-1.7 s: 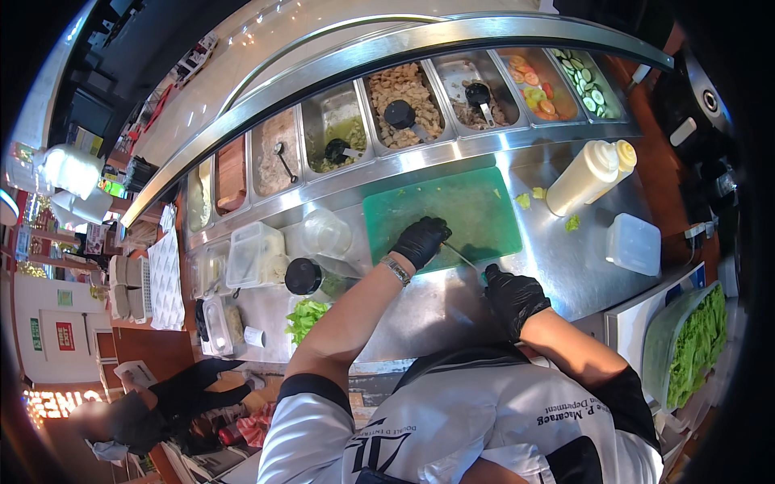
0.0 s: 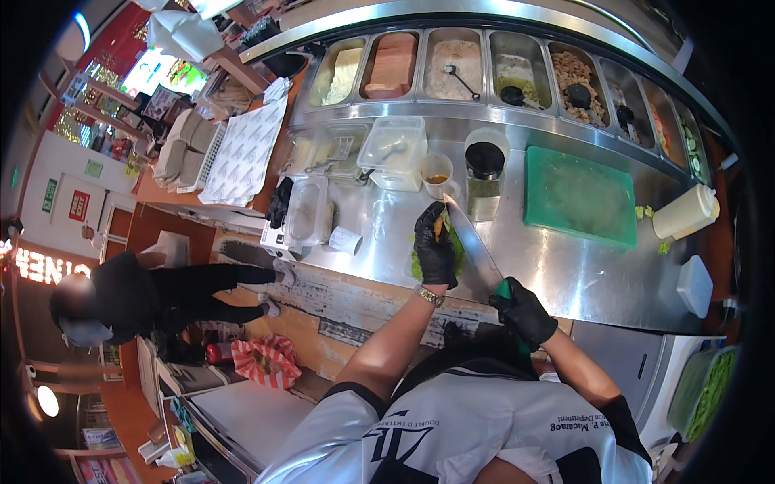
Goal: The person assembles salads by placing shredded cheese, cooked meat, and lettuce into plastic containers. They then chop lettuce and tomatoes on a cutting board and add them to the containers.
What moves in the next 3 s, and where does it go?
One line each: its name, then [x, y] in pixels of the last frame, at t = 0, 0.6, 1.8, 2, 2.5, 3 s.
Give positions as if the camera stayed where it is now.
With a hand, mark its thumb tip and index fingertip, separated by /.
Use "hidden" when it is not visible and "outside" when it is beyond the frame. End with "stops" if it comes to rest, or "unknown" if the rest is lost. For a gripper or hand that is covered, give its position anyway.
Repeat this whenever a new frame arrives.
green-handled knife: [487, 266] [530, 270] [572, 256] stops
chopped tomato pieces: [438, 226] hidden [433, 260] stops
left hand: [444, 221]/[440, 207] [439, 226]/[439, 206] [418, 226]/[422, 220] [418, 233]/[418, 222] [428, 243]/[432, 237] [396, 269]/[393, 271]
right hand: [491, 298]/[498, 288] [547, 301]/[552, 283] [460, 228]/[454, 221] [463, 256]/[461, 244] [457, 267]/[456, 267] [529, 98]/[533, 95]

